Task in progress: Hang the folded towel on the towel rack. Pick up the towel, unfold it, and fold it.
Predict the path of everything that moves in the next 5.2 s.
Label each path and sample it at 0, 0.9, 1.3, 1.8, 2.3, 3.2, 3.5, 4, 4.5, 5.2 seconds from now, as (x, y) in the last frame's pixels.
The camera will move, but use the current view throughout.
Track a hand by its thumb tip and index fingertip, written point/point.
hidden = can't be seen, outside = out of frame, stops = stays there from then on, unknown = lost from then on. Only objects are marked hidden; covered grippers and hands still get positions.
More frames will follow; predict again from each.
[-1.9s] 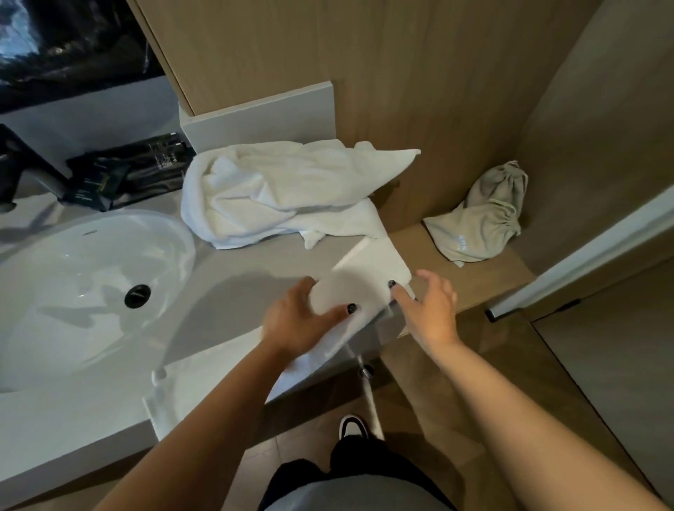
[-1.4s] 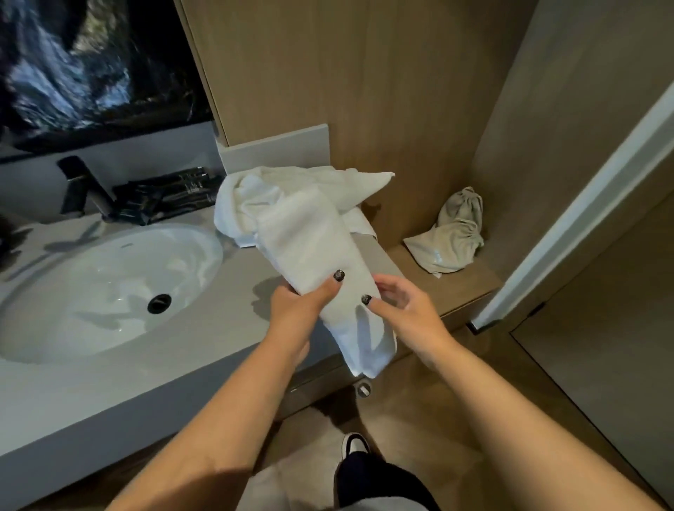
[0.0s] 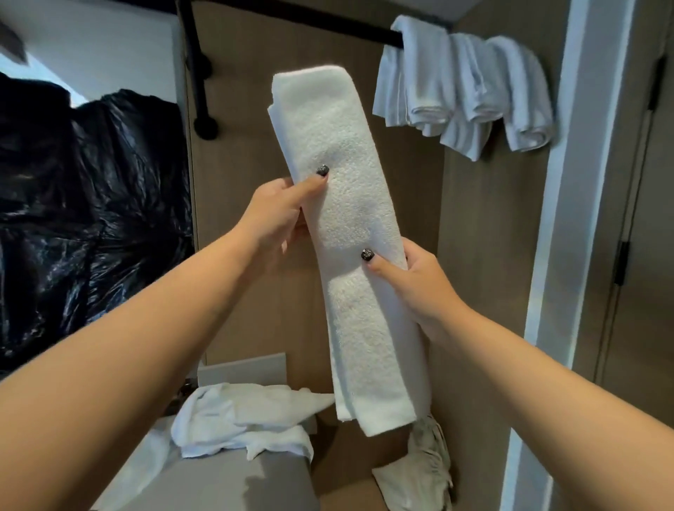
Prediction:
white folded towel: (353, 242) (358, 75) (383, 39) (398, 49) (368, 76) (363, 73) (366, 73) (376, 74) (380, 77) (355, 66)
left hand: (326, 179)/(327, 189) outside (343, 12)/(343, 7) (360, 71)/(341, 27) (355, 84)/(349, 91) (367, 90)/(366, 90) (364, 91)/(358, 90) (371, 88)/(355, 90) (361, 96)/(330, 100) (272, 244)/(253, 206)
right hand: (366, 255)/(364, 241) (367, 56)/(366, 67) (388, 13)/(390, 17) unknown

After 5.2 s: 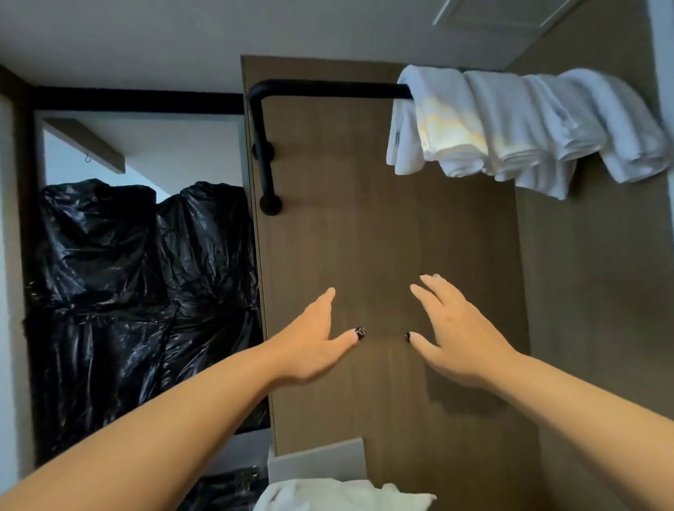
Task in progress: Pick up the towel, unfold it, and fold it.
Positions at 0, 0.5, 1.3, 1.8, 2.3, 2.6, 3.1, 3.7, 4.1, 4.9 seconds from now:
white towel with label: (337, 497) (337, 497) (337, 497) (309, 510) (312, 415) (316, 432) (363, 429) (363, 440) (347, 430) (284, 504)
left hand: (361, 326)/(332, 281) (333, 469)/(316, 405) outside/(280, 485) outside (266, 415)/(274, 412) (296, 394)/(304, 395) outside outside/(303, 487) outside (262, 434)/(267, 426)
right hand: (406, 326)/(412, 277) (376, 483)/(370, 433) outside/(347, 494) (347, 508)/(342, 506) (340, 397)/(340, 385) (313, 430)/(320, 387) (380, 393)/(378, 386) (375, 401)/(371, 395) (365, 396)/(354, 389) (328, 438)/(322, 432)

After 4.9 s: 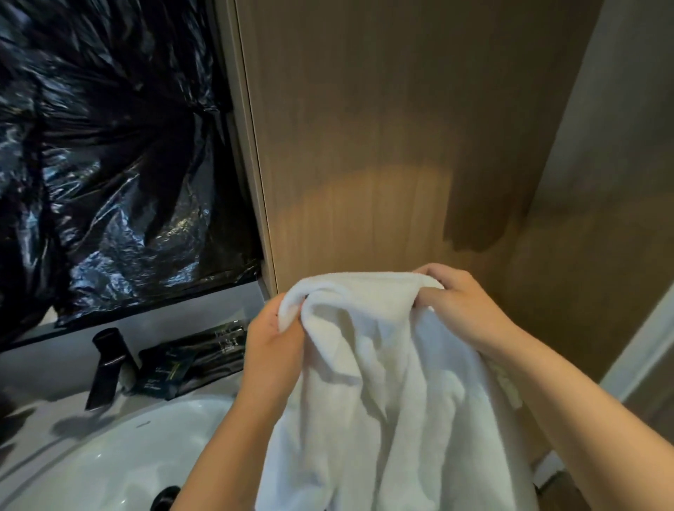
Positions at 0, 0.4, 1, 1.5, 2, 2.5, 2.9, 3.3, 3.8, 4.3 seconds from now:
white towel with label: (384, 390) (377, 453) outside outside outside outside outside outside outside outside
left hand: (308, 302)/(322, 292) (327, 331)/(341, 324) outside outside outside outside outside outside outside outside
right hand: (410, 297)/(400, 289) (389, 380)/(385, 350) outside outside outside outside (624, 477)/(602, 494) outside outside outside

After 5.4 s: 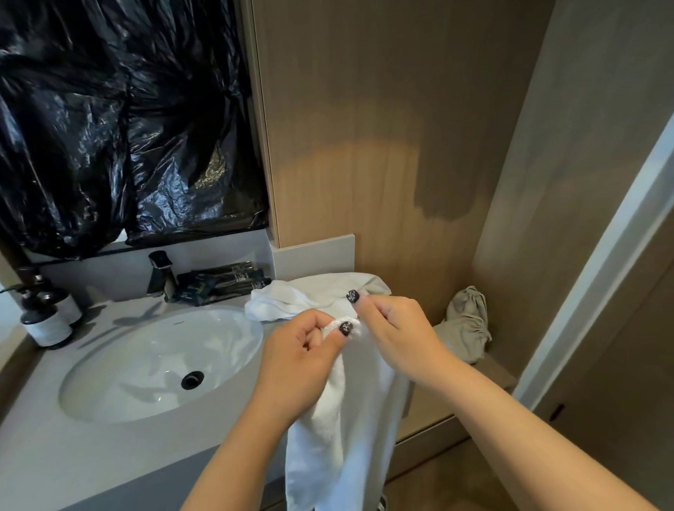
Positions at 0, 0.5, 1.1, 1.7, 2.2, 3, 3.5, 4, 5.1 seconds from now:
white towel with label: (348, 416) (345, 404) (358, 407) (389, 440) (363, 423) (374, 417) (351, 404) (370, 425) (372, 433)
left hand: (341, 324)/(338, 337) (294, 321)/(294, 300) (310, 328)/(304, 349) (383, 371)/(383, 349) (314, 344)/(319, 346) (291, 329)/(283, 351) (256, 355)/(258, 364) (307, 352)/(316, 359) (345, 358)/(352, 356)
right hand: (350, 292)/(381, 332) (372, 300)/(407, 333) (389, 315)/(427, 340) (373, 321)/(421, 345) (393, 331)/(440, 350) (417, 342)/(447, 357) (451, 346)/(481, 360) (439, 364)/(423, 361) (382, 338)/(400, 361)

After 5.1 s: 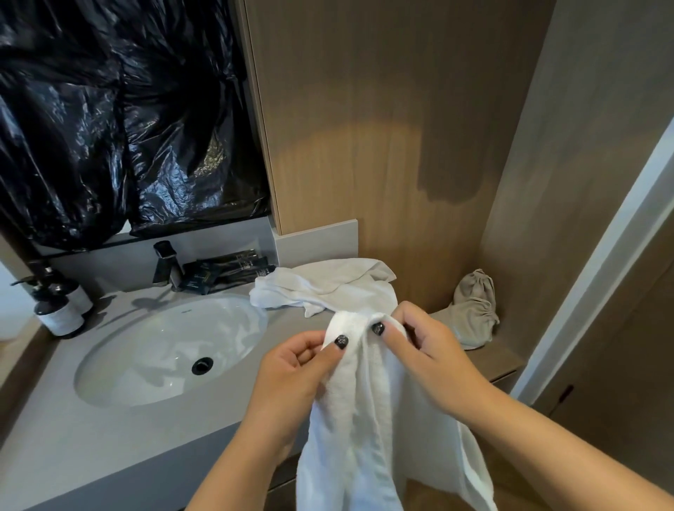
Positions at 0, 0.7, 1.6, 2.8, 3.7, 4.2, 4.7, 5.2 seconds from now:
white towel with label: (369, 416) (357, 426) (373, 382) (405, 356) (367, 379) (375, 375) (330, 342) (323, 339)
left hand: (341, 342)/(348, 341) (362, 332)/(378, 329) (348, 317)/(350, 311) (313, 385)/(310, 395) (239, 323)/(240, 314) (262, 357)/(254, 353) (237, 300)/(230, 304) (252, 307)/(234, 297)
right hand: (378, 322)/(397, 345) (379, 338)/(373, 339) (373, 296)/(367, 303) (461, 234)/(462, 252) (476, 275)/(466, 290) (461, 295)/(458, 304) (400, 264)/(391, 274) (350, 282)/(358, 269)

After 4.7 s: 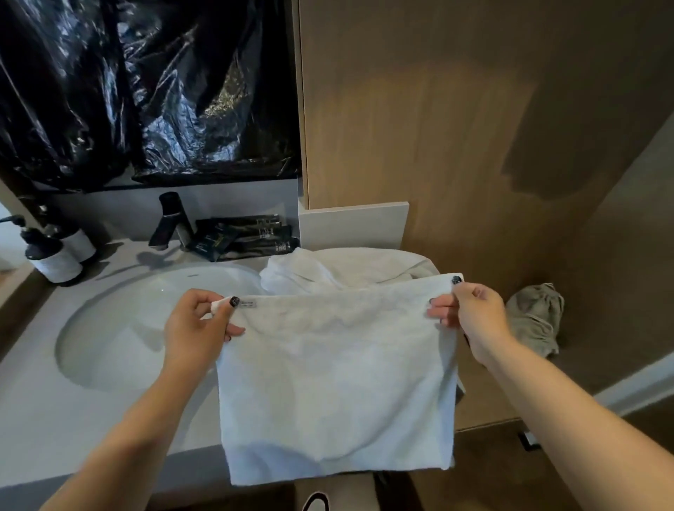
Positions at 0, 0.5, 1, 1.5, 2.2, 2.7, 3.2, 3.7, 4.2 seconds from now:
white towel with label: (339, 379) (336, 350) stops
left hand: (229, 299)/(219, 304) (258, 294)/(240, 277) (316, 313)/(313, 291) (294, 327)/(284, 301) (295, 352)/(284, 325) (321, 373)/(312, 342) (402, 378)/(392, 347) (431, 386)/(416, 349) (441, 396)/(420, 347)
right hand: (459, 287)/(442, 299) (384, 284)/(396, 267) (337, 305)/(338, 279) (357, 292)/(374, 270) (379, 338)/(387, 308) (372, 371)/(375, 342) (474, 396)/(478, 384) (453, 423)/(448, 421) (482, 435)/(466, 417)

